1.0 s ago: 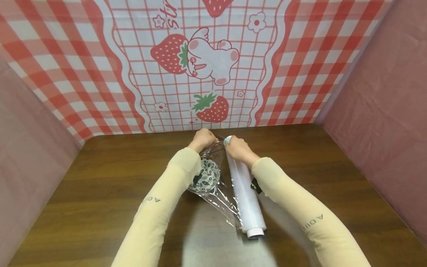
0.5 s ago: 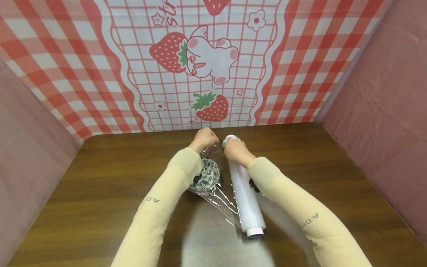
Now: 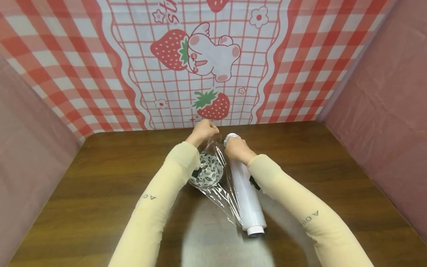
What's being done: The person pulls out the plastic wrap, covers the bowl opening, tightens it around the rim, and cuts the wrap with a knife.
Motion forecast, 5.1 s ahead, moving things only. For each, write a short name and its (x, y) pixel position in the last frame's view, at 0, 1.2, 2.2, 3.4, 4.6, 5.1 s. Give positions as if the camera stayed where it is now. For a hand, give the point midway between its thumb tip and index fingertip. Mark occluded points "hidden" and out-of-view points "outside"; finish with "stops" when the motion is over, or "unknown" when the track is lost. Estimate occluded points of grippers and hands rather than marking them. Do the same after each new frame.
mint-handled folding knife: (225, 142) (228, 147) (231, 160) (234, 167) (235, 177) (237, 190)
left hand: (222, 134) (229, 138) (231, 138) stops
right hand: (234, 149) (239, 153) (241, 167) (245, 173) (247, 182) (249, 195)

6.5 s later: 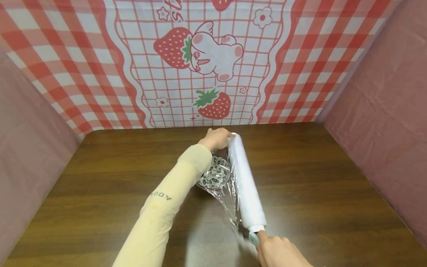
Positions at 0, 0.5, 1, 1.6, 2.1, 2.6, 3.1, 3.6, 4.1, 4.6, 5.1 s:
mint-handled folding knife: (252, 237) (255, 249) (259, 249) (285, 179) (289, 168) (282, 175) (282, 172) (282, 174) stops
left hand: (233, 137) (233, 137) (236, 137) (231, 134) (211, 135) (203, 141) (203, 144) (207, 145) (213, 140) (230, 152) (226, 157)
right hand: (263, 245) (267, 257) (271, 255) (292, 181) (293, 175) (287, 179) (284, 179) (284, 181) (280, 175) (234, 184) (228, 190)

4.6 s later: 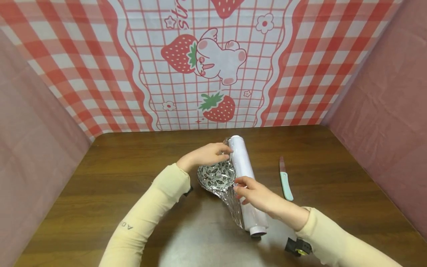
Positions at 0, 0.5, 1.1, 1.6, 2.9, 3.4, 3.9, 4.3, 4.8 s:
leaf-patterned bowl: (216, 176) (217, 177) (208, 179) (205, 179) stops
clear sheet of plastic wrap: (223, 182) (221, 180) (209, 178) (206, 178) stops
left hand: (234, 153) (230, 158) (212, 159) (203, 159) (195, 165) stops
right hand: (238, 184) (232, 190) (227, 182) (228, 170) (216, 165) (212, 165) stops

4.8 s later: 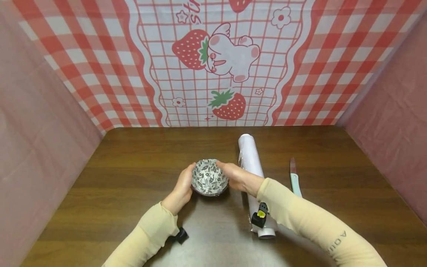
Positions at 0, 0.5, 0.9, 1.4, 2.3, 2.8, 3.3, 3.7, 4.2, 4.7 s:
mint-handled folding knife: (294, 178) (294, 178) (294, 178) (294, 178) (294, 178) (294, 178) (294, 184) (293, 180) (274, 170) (252, 170)
left hand: (202, 164) (201, 163) (200, 160) (199, 156) (218, 162) (234, 166) (240, 169) (246, 172) (246, 163) (243, 160)
right hand: (219, 165) (224, 161) (238, 155) (253, 156) (287, 170) (294, 176) (298, 176) (298, 173) (281, 165) (262, 163)

